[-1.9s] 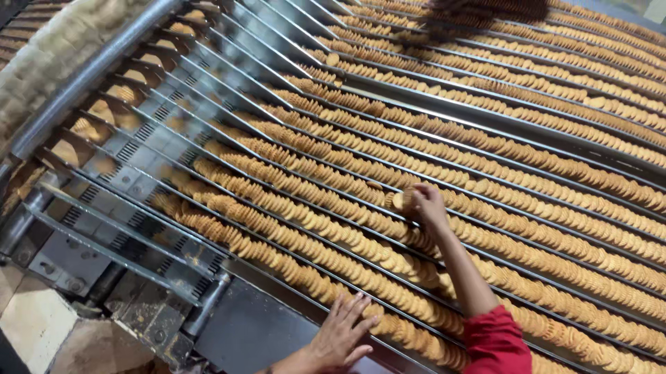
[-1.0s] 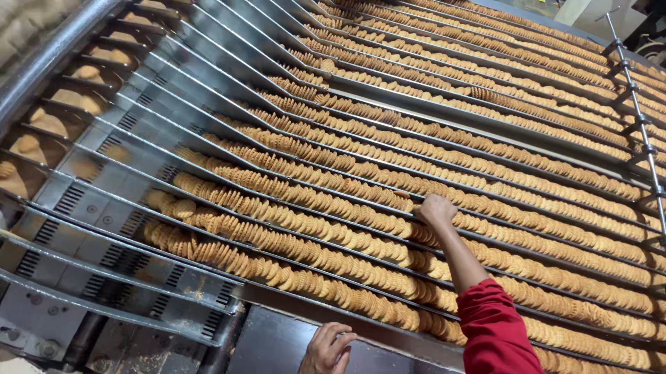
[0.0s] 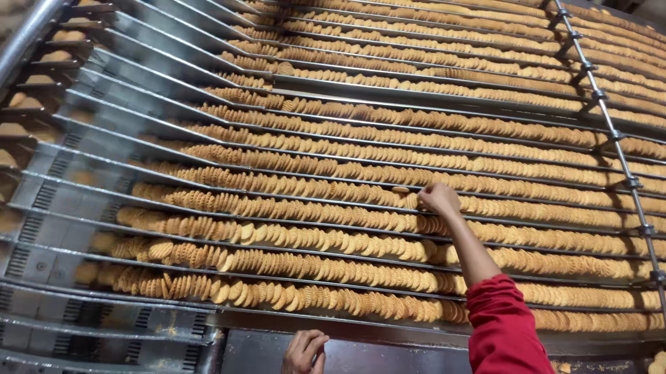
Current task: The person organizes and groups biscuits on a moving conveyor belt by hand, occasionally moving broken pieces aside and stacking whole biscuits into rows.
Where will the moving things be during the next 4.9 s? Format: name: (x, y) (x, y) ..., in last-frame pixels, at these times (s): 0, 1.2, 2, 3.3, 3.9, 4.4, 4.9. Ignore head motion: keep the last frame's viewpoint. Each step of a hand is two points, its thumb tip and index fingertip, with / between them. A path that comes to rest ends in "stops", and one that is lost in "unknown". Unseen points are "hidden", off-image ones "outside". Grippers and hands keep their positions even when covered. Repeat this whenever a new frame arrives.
small stack of round biscuits: hidden hidden (233, 348) (208, 341) (206, 335) (203, 326) (201, 304)
round golden biscuit: hidden (198, 259) (234, 214) hidden hidden hidden hidden
left hand: (319, 349)/(324, 338) (292, 332)/(312, 325) (240, 336)/(229, 329) (213, 328)/(210, 325) (220, 326)/(217, 322) (216, 314)/(210, 312) (226, 265)/(229, 256)
right hand: (419, 193)/(423, 192) (313, 344)/(310, 321) (245, 217)/(248, 203) (197, 258)/(189, 260) (187, 265)/(165, 254) (212, 259)/(202, 256) (227, 256)/(226, 253)

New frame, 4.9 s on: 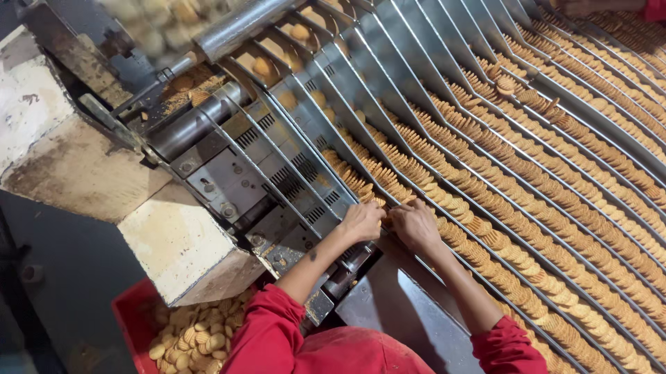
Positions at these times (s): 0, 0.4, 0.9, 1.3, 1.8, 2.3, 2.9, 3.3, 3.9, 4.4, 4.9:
small stack of round biscuits: (348, 238) (353, 224) (336, 242) (369, 239) (418, 233) (423, 253) (462, 282) (463, 288) (459, 296) hidden hidden
left hand: (376, 222)/(382, 216) (362, 222)/(362, 221) (329, 235)/(338, 228) (383, 244)/(383, 233) (419, 241)/(421, 232) (428, 249)/(432, 237) (428, 283)/(442, 275) (438, 287)/(438, 272) (443, 295)/(450, 280) (443, 248)/(443, 231) (421, 220)/(423, 209)
right hand: (394, 218)/(392, 214) (386, 216)/(388, 211) (394, 222)/(385, 212) (402, 227)/(394, 213) (419, 239)/(416, 226) (428, 249)/(423, 253) (458, 289)/(473, 277) (458, 294)/(473, 281) (473, 305)/(482, 301) (470, 306)/(486, 304) (471, 285)/(486, 281)

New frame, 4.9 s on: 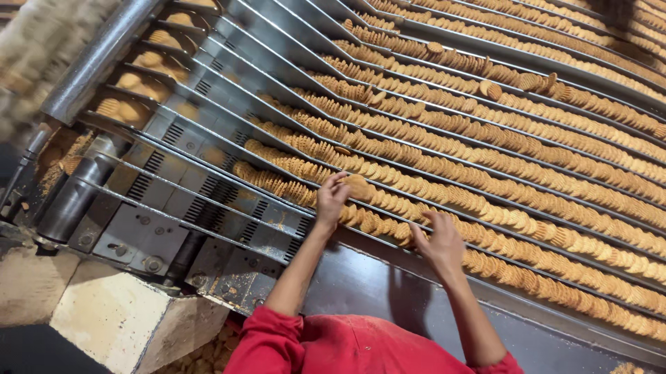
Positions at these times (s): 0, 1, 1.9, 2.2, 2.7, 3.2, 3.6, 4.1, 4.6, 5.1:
stack of round golden biscuits: (356, 188) (339, 176) (387, 166) (346, 182) (346, 187) (367, 212) (356, 258) (362, 315) (477, 290) (533, 304)
round ridged biscuit: (490, 90) (490, 90) (564, 92) hidden hidden hidden hidden hidden hidden hidden
left hand: (349, 187)/(347, 176) (341, 174)/(341, 163) (392, 170)/(395, 166) (341, 173)/(346, 170) (353, 183)/(355, 181) (369, 198)/(368, 192) (354, 259)/(357, 243) (356, 302)/(372, 280) (445, 259)/(459, 247) (484, 273)/(492, 270)
right hand: (413, 225)/(426, 214) (403, 196)/(401, 193) (528, 112)/(556, 105) (554, 115)/(557, 117) (500, 57)/(511, 50) (403, 163)/(409, 150) (369, 277)/(362, 258) (359, 334)/(355, 286) (460, 302)/(499, 277) (514, 309)/(561, 305)

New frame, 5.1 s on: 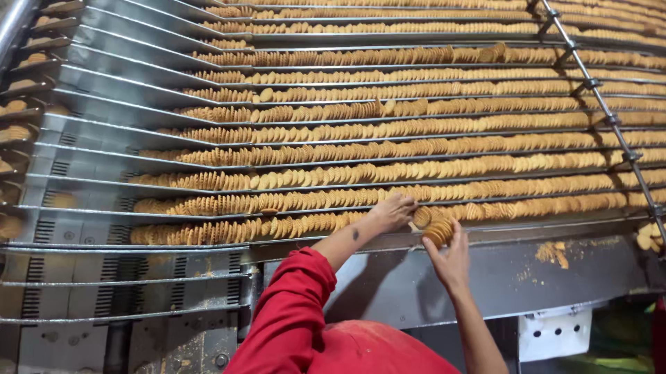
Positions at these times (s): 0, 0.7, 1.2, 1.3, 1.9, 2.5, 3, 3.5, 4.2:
stack of round golden biscuits: (436, 229) (438, 213) hidden hidden hidden hidden hidden hidden hidden
left hand: (402, 222)/(408, 217) (434, 206)/(455, 197) unknown
right hand: (425, 239)/(455, 219) (425, 220)/(442, 208) (363, 258)/(371, 245) (362, 257)/(368, 244) (428, 230)/(442, 214) (479, 191)/(507, 184) (408, 208)/(416, 187) (358, 191)/(361, 187) (337, 192)/(343, 194)

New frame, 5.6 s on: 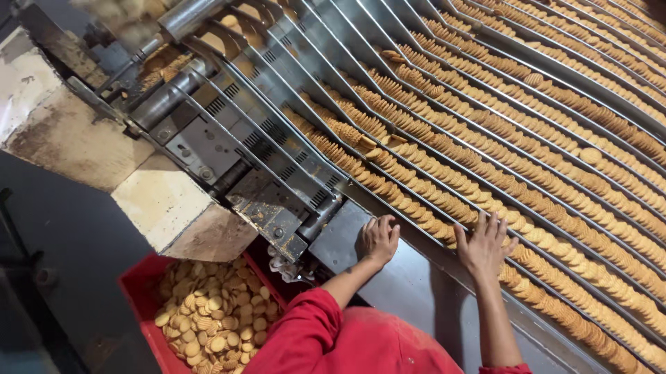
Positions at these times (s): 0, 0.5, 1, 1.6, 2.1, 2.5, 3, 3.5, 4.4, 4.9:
handful of round biscuits: hidden hidden (397, 153) (411, 180) (421, 191) (416, 194) hidden hidden hidden hidden
small bunch of browned biscuits: hidden hidden (369, 10) (369, 10) (369, 10) (369, 10) (369, 10) (369, 10) (446, 25) (448, 11)
round browned biscuit: hidden hidden hidden hidden hidden (438, 70) (438, 70) (438, 70) (493, 40) (464, 56)
left hand: (396, 230)/(391, 222) (375, 167)/(386, 154) (376, 154)/(384, 152) (390, 166)/(387, 162) (406, 187)/(408, 177) (410, 190)/(412, 179) (424, 197)/(421, 186) (399, 200)/(404, 196) (427, 90)/(444, 86) (443, 90)/(438, 92)
right hand: (453, 228)/(480, 212) (414, 162)/(425, 146) (418, 150)/(420, 152) (407, 179)/(418, 181) (416, 190)/(426, 184) (415, 196)/(425, 194) (426, 194)/(448, 197) (467, 194)/(479, 202) (497, 92)/(498, 91) (463, 104)/(468, 106)

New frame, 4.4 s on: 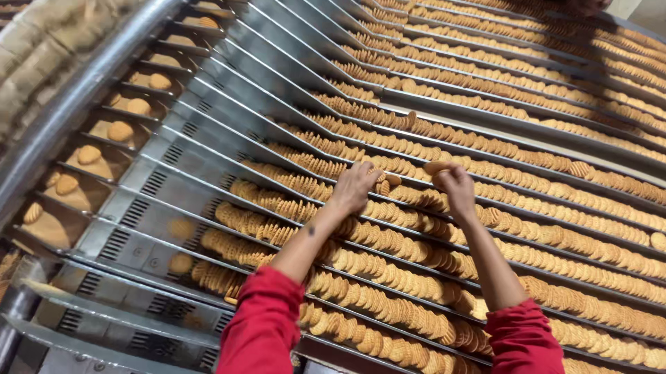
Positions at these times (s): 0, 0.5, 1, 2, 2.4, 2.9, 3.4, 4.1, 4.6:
small bunch of browned biscuits: (381, 183) (378, 170) (375, 155) (417, 196) hidden hidden hidden hidden (393, 152)
round browned biscuit: (436, 167) (401, 177) hidden hidden hidden hidden hidden hidden hidden
left hand: (360, 183)/(376, 174) (375, 173)/(371, 176) (384, 176)/(376, 166) (419, 206)/(412, 198) (431, 212)/(418, 206) (443, 212)/(433, 206) (426, 200)/(420, 195) (412, 193)/(410, 187) (345, 166)/(355, 169)
right hand: (437, 172)/(436, 168) (403, 186)/(408, 183) (399, 191)/(416, 204) (427, 211)/(454, 223) (436, 214)/(463, 231) (474, 220)/(483, 223) (426, 217)/(427, 216) (490, 176)/(491, 179) (545, 157)/(547, 159)

